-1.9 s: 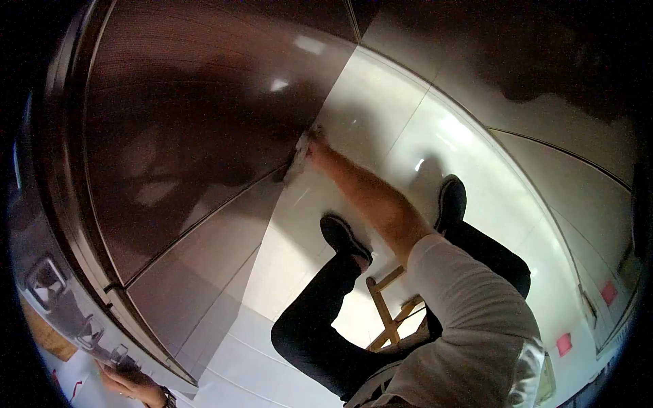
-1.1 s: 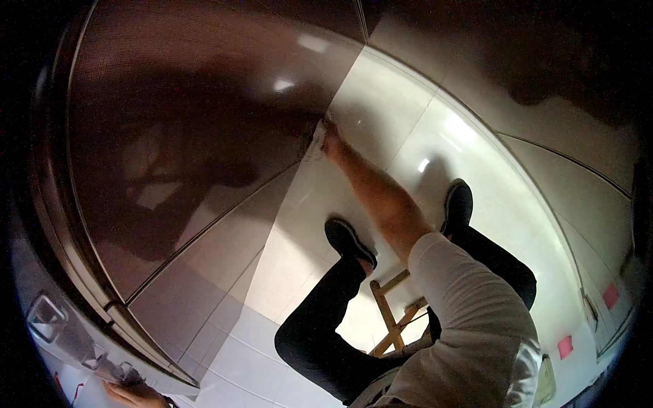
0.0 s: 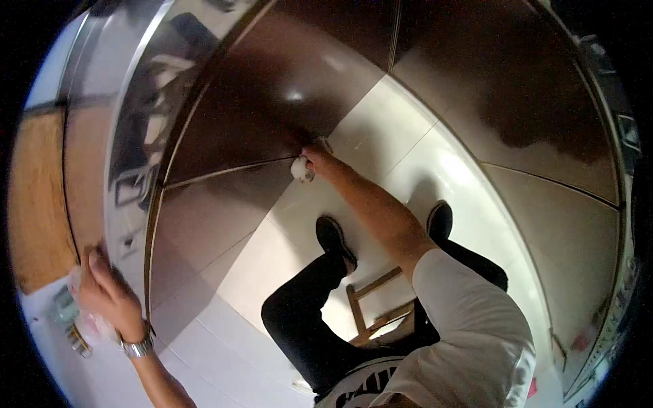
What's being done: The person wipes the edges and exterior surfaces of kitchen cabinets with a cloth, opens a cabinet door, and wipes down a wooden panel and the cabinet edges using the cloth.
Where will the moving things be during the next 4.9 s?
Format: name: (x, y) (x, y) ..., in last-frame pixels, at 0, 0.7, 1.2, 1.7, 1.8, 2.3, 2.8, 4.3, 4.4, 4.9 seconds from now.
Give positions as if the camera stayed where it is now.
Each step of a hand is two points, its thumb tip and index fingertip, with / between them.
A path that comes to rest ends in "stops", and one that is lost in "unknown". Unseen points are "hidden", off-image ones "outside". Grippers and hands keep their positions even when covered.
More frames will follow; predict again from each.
white cleaning cloth: (303, 167) (203, 185) (200, 161) (201, 186) (222, 149) (190, 224) (200, 222) (269, 64) (230, 135) outside
left hand: (91, 256)/(95, 246) (100, 253)/(109, 262) (100, 256)/(114, 267) (103, 264)/(115, 268) (104, 265)/(116, 270) (101, 270)/(116, 269) (99, 264)/(117, 268) (97, 256)/(115, 259) stops
right hand: (304, 140)/(305, 140) (192, 155)/(212, 158) (177, 129)/(180, 117) (183, 159)/(180, 141) (200, 112)/(206, 93) (161, 206)/(154, 175) (175, 193)/(167, 197) (280, 11)/(246, 16) (219, 90)/(198, 96) outside

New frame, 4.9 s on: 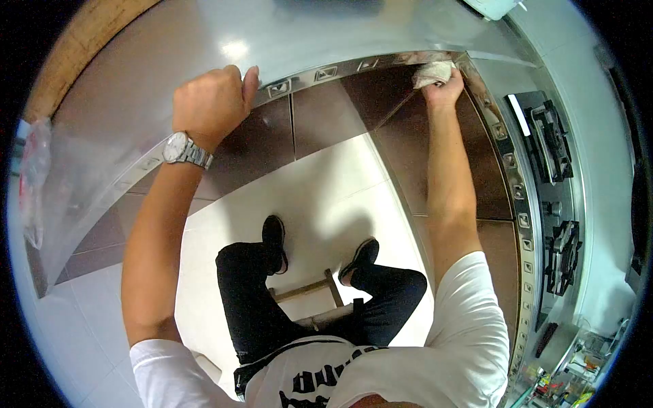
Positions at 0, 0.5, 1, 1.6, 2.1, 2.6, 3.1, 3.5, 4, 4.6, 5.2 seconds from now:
white cleaning cloth: (434, 73) (379, 92) (341, 100) (328, 126) (418, 197) (446, 209) (453, 202) (452, 202) (450, 216) (449, 210) (443, 125)
brown cabinet door: (335, 110) (335, 110) (335, 110) (340, 122) (401, 154) (422, 163) (460, 162) (467, 156) (461, 191) (444, 178) (428, 164)
left hand: (254, 72)/(227, 89) (255, 71)/(228, 89) (254, 69)/(228, 90) (254, 69)/(229, 88) (254, 70)/(227, 84) (253, 70)/(225, 88) (254, 104)/(238, 87) (249, 103)/(229, 86) (250, 103)/(228, 89) (378, 176)/(355, 154) (427, 111)/(425, 135)
right hand: (449, 66)/(441, 55) (395, 79)/(385, 68) (353, 82)/(343, 75) (344, 109)/(328, 101) (412, 183)/(407, 172) (437, 198)/(436, 192) (443, 200)/(439, 197) (442, 203)/(437, 197) (447, 202)/(443, 200) (444, 204)/(442, 208) (445, 165)/(462, 140)

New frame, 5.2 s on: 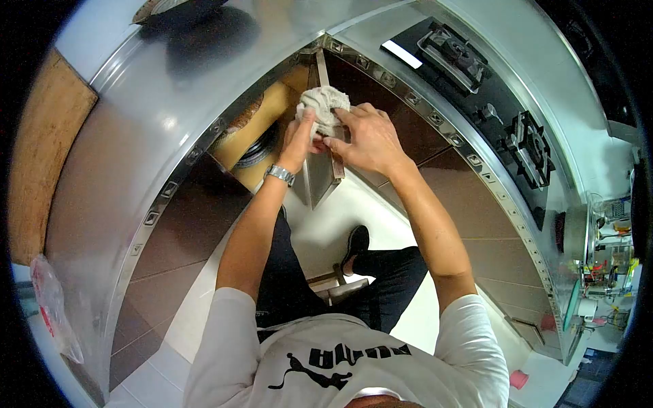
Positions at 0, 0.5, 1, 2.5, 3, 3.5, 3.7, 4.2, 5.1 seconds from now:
white cleaning cloth: (323, 110) (331, 116) (330, 127) (328, 98) (352, 100) (375, 138) (358, 107) (360, 124) (389, 175)
brown cabinet door: (324, 148) (324, 155) (320, 148) (308, 128) (315, 121) (317, 120) (316, 117) (323, 124) (326, 145)
left hand: (305, 108)/(321, 124) (307, 115)/(318, 122) (307, 100)/(318, 115) (294, 79)/(306, 90) (306, 85)/(302, 99) (307, 101)/(305, 115) (303, 101)/(305, 114) (317, 106)/(314, 117) (316, 105)/(308, 112)
right hand: (336, 142)/(343, 113) (353, 117)/(359, 102) (345, 124)/(348, 116) (338, 94)/(341, 84) (381, 90)/(370, 94) (392, 95)/(378, 101) (370, 82)/(362, 78) (365, 98)/(358, 95) (393, 150)/(385, 144)

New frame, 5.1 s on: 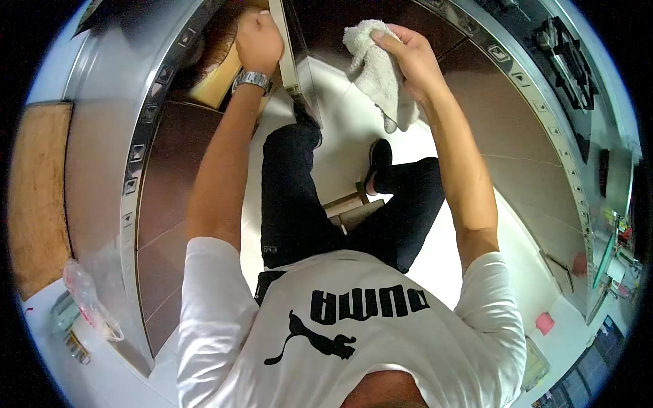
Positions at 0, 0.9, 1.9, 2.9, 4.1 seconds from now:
white cleaning cloth: (377, 69) (279, 15) (282, 2) outside outside
brown cabinet door: (293, 51) (286, 40) (285, 31) stops
left hand: (265, 12)/(264, 22) outside outside outside outside
right hand: (374, 37)/(365, 33) outside outside outside outside

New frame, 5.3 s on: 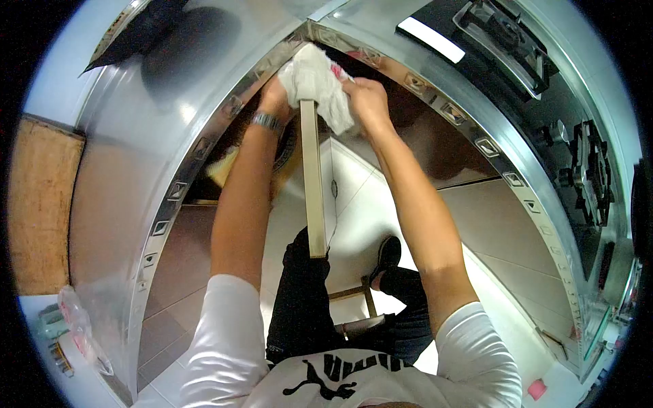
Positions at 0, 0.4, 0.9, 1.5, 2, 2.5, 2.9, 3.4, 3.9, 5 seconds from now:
white cleaning cloth: (317, 82) (324, 81) (326, 80) (328, 74) (328, 81) (327, 85) (321, 105) (308, 87) (314, 75) (322, 71)
left hand: (291, 69)/(302, 68) (296, 57)/(307, 60) (300, 56)/(309, 57) (305, 54)/(312, 58) (299, 60)/(310, 57) (300, 59)/(314, 60) (291, 73)/(307, 82) (293, 66)/(310, 65) (299, 60)/(308, 62) (304, 55)/(311, 60)
right hand: (344, 82)/(346, 88) (350, 72)/(354, 79) (352, 70)/(352, 75) (351, 70)/(354, 80) (355, 75)/(354, 79) (351, 76)/(351, 82) (350, 110)/(342, 114) (337, 99)/(306, 67) (340, 90)/(324, 60) (347, 77)/(338, 57)

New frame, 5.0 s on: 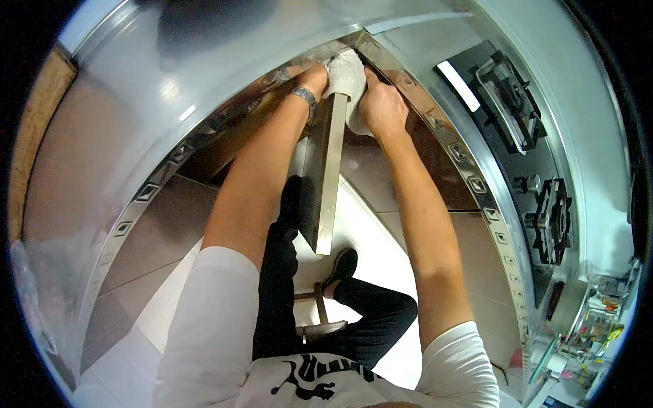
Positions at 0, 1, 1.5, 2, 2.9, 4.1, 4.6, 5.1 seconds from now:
white cleaning cloth: (347, 78) (339, 90) (343, 70) (340, 75) (347, 70) (347, 97) (334, 144) (341, 89)
brown cabinet door: (326, 158) (326, 161) (327, 159) (324, 155) (325, 155) (325, 165) (325, 182) (331, 172)
left hand: (334, 57)/(334, 64) (327, 71)/(333, 73) (316, 73)/(320, 74) (314, 75)/(316, 78) (318, 71)/(318, 77) (321, 94)/(321, 94) (312, 157)/(317, 153) (317, 87)/(324, 86)
right hand: (373, 92)/(369, 71) (371, 119)/(356, 85) (374, 94)/(365, 65) (373, 101)/(366, 83) (365, 98)/(362, 79) (381, 122)/(365, 90) (348, 179)/(337, 154) (355, 103)/(342, 104)

